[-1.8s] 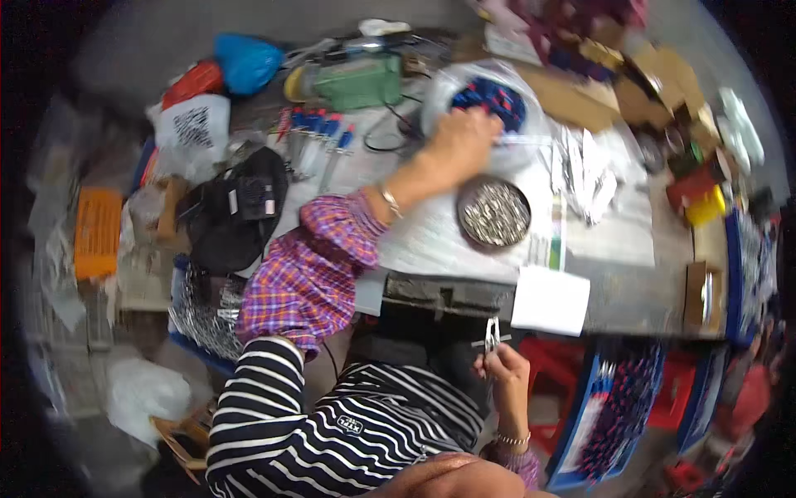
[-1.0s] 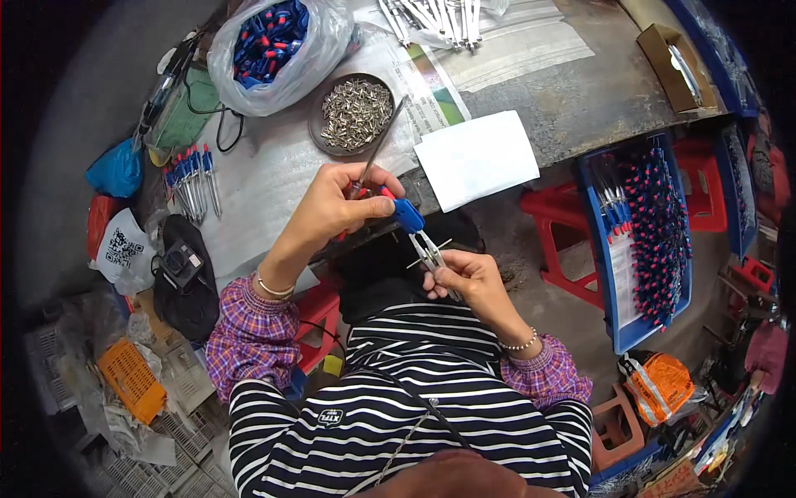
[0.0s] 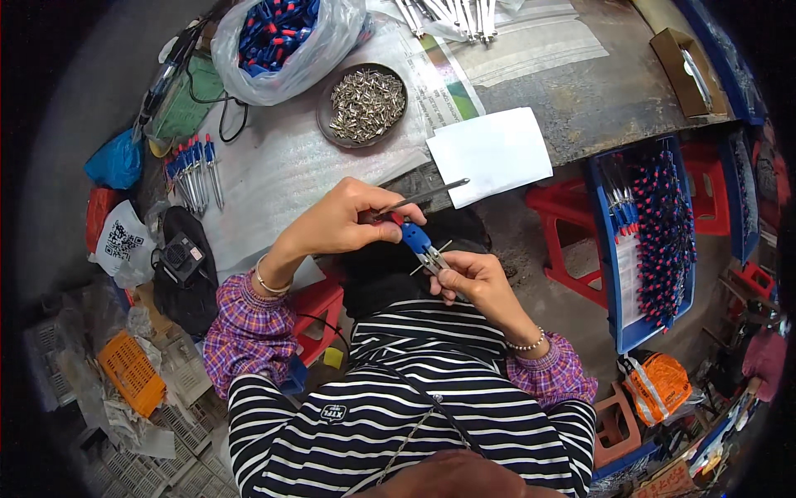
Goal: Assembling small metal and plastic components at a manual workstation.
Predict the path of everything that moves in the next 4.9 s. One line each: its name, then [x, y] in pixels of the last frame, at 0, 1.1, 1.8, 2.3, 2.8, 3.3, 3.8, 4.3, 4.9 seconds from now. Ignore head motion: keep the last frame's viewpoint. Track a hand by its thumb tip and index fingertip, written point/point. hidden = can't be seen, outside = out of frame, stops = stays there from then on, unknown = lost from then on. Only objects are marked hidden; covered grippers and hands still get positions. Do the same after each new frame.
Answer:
red-handled screwdriver: [399, 205] [409, 232] [399, 233] [400, 232] [399, 239] [399, 240] [396, 238] [399, 236] [364, 97]
blue plastic compass head with red tip: [413, 235] [418, 241] [413, 245] [412, 247] [412, 248] [412, 251] [411, 248] [415, 253] [428, 255]
metal compass leg assembly: [438, 266] [441, 252] [439, 256] [438, 258] [439, 259] [439, 261] [438, 259] [443, 271] [452, 276]
left hand: [397, 242]/[417, 221] [412, 257]/[420, 226] [412, 259]/[415, 231] [411, 262]/[417, 234] [414, 265]/[415, 232] [410, 266]/[416, 234] [411, 262]/[410, 231] [404, 259]/[411, 231] [360, 114]/[357, 106]
right hand: [438, 274]/[428, 272] [437, 266]/[442, 243] [436, 271]/[441, 248] [438, 273]/[439, 248] [439, 272]/[442, 248] [440, 275]/[441, 249] [439, 272]/[440, 245] [435, 285]/[441, 269] [446, 277]/[448, 286]

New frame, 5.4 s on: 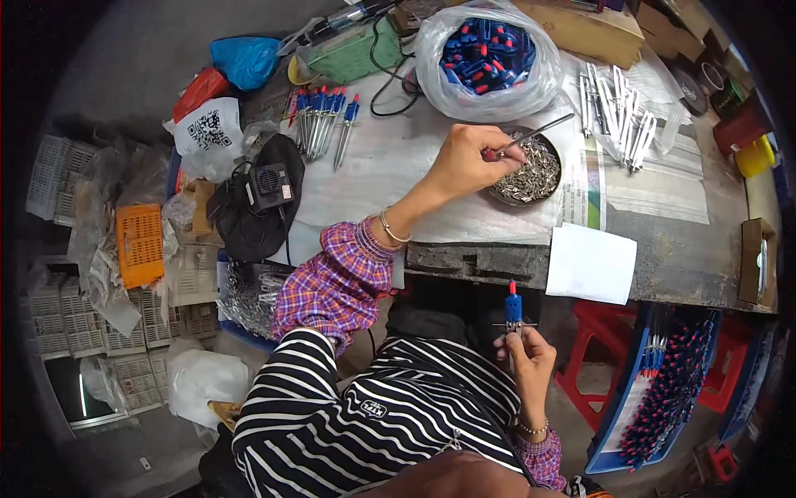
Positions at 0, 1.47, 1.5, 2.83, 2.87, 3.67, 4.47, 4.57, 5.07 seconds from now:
red-handled screwdriver: [514, 143] [517, 268] [517, 268] [513, 262] [513, 264] [493, 148] [504, 236] [504, 241] [504, 253]
left hand: [513, 163]/[517, 156] [507, 301]/[500, 289] [507, 300]/[500, 288] [502, 312]/[512, 291] [504, 312]/[514, 291] [499, 169]/[501, 162] [507, 276]/[511, 273] [508, 276]/[513, 274] [507, 291]/[509, 285]
right hand: [512, 333]/[505, 338] [512, 332]/[525, 314] [513, 331]/[526, 313] [509, 339]/[507, 332] [510, 339]/[505, 336] [510, 335]/[499, 339] unknown

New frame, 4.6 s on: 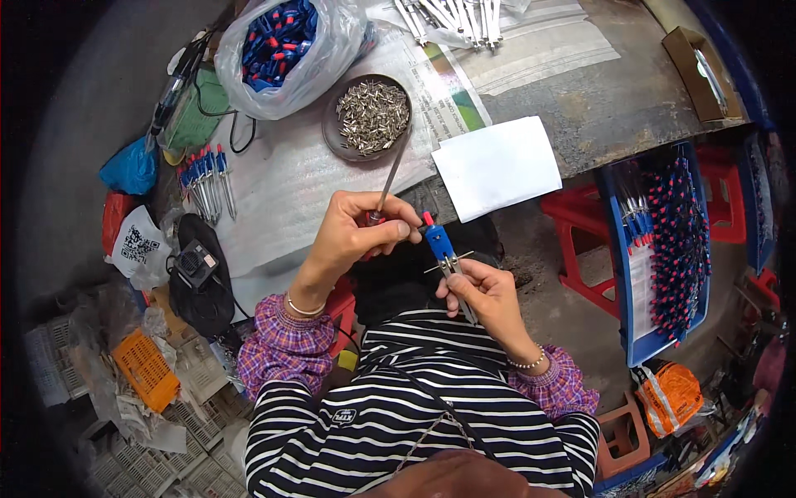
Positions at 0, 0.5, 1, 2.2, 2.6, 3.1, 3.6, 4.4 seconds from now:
red-handled screwdriver: [383, 198] [393, 208] [412, 218] [393, 144] [425, 169] [430, 171] [409, 182] [379, 152]
blue plastic compass head with red tip: [437, 239] [434, 239] [434, 242] [461, 205] [458, 201] [455, 204] [457, 201] [461, 197]
metal compass leg assembly: [456, 283] [453, 282] [451, 285] [478, 251] [471, 244] [468, 245] [471, 244] [477, 241]
left hand: [407, 229]/[412, 223] [417, 242]/[417, 235] [424, 252]/[421, 242] [421, 163]/[433, 154] [469, 191]/[477, 177] [475, 195]/[484, 181] [471, 196]/[484, 185] [447, 180]/[452, 174]
right hand: [452, 278]/[442, 282] [450, 277]/[440, 281] [446, 282]/[438, 287] [487, 246]/[475, 249] [487, 232]/[474, 234] [484, 233]/[471, 233] unknown

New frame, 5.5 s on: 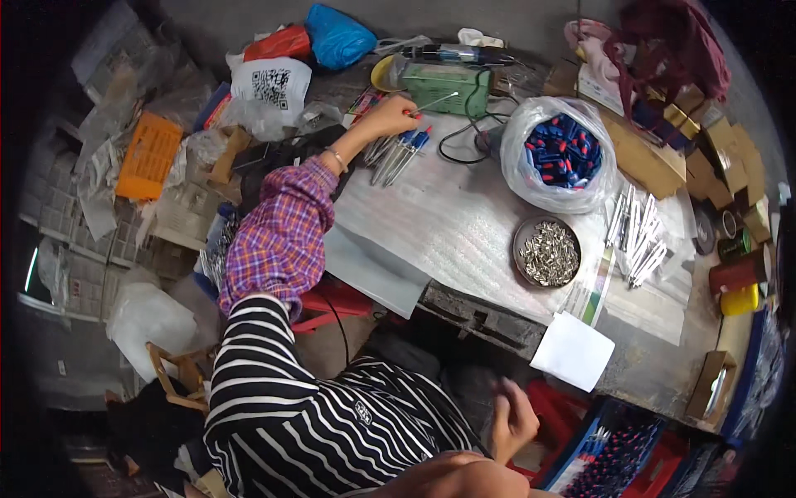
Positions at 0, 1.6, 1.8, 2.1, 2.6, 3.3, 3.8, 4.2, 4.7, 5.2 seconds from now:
red-handled screwdriver: [420, 110] [500, 343] [483, 346] [498, 348] [495, 340] [526, 356] [527, 349] [523, 343] [524, 353] [525, 352]
metal compass leg with threaded rod: hidden hidden hidden hidden [657, 275] [508, 382] [519, 373] [512, 371] [505, 379] [504, 378]
plain metal compass leg: hidden hidden hidden hidden [658, 280] [509, 389] [522, 379] [516, 376] [510, 385] [509, 383]
left hand: [418, 126]/[415, 118] [482, 358]/[494, 357] [475, 363]/[488, 361] [481, 361]/[494, 359] [478, 356]/[490, 354] [508, 387]/[518, 375] [518, 381]/[525, 367] [518, 375]/[527, 360] [516, 379]/[515, 372] [513, 382]/[515, 370]
right hand: [502, 397]/[506, 383] outside [694, 342]/[686, 336] [645, 233]/[654, 227] [686, 263]/[686, 258] [535, 386]/[547, 367] [493, 387]/[513, 365] [488, 387]/[501, 368] [487, 394]/[492, 377] [488, 394]/[490, 378]

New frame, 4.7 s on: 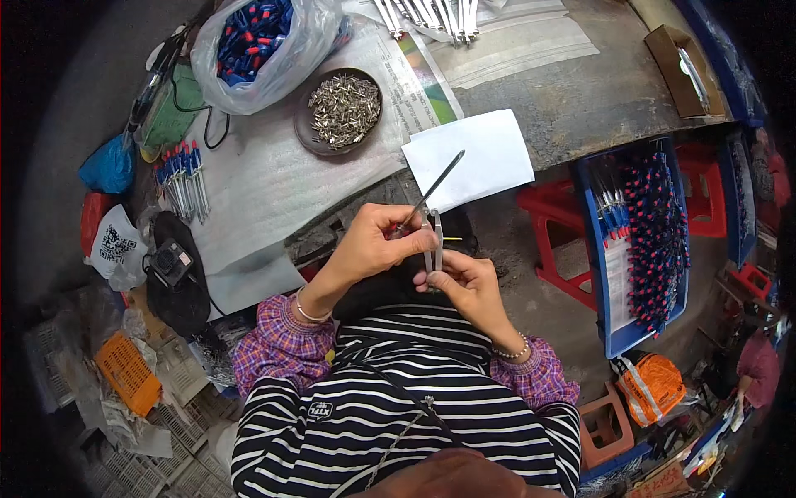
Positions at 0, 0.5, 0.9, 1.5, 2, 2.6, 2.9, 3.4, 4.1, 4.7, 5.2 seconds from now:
left hand: [432, 241]/[428, 234] [433, 246]/[426, 232] [433, 247]/[425, 236] [432, 248]/[425, 229] [432, 244]/[425, 232] [427, 244]/[420, 235] [425, 244]/[419, 234] [426, 241]/[425, 222] [428, 246]/[427, 229] [428, 257]/[421, 239] [429, 254]/[423, 243]

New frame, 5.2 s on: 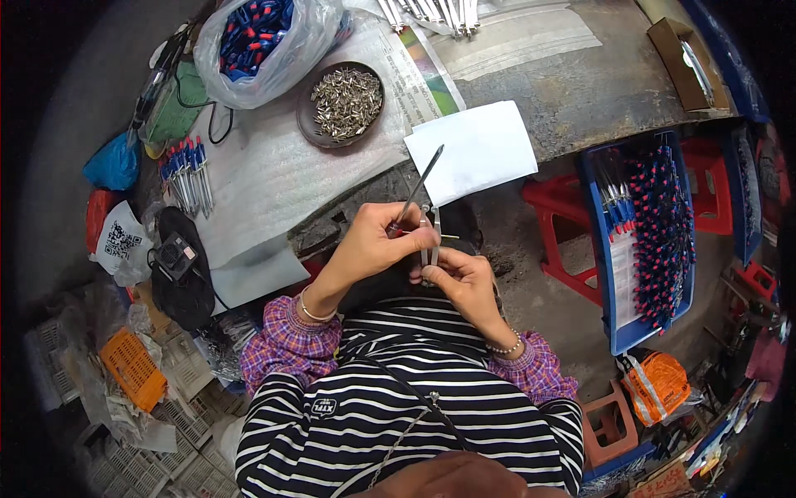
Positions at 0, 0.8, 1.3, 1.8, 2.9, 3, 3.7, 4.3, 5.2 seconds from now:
red-handled screwdriver: [407, 207] [265, 187] [282, 198] stops
metal compass leg with threaded rod: [425, 244] [437, 240] [426, 262] [431, 258] [447, 258] [448, 258] [427, 245] [437, 256] [454, 248]
plain metal compass leg: [437, 244] [450, 241] [437, 262] [443, 257] [456, 256] [459, 256] [522, 235] [564, 97] [567, 107]
left hand: [433, 246]/[427, 234] [269, 200]/[263, 182] [427, 258]/[427, 255] [439, 260]/[437, 249] [445, 263]/[444, 252] [446, 263]/[445, 251] [428, 241]/[435, 227] [435, 253]/[443, 241] [455, 247]/[460, 228]
right hand: [425, 269]/[415, 256] [437, 265]/[427, 256] [431, 286]/[421, 276] [437, 282]/[428, 272] [452, 265]/[455, 254] [454, 266]/[458, 253] [515, 237]/[522, 233] [569, 108]/[569, 90] [511, 232]/[509, 212]

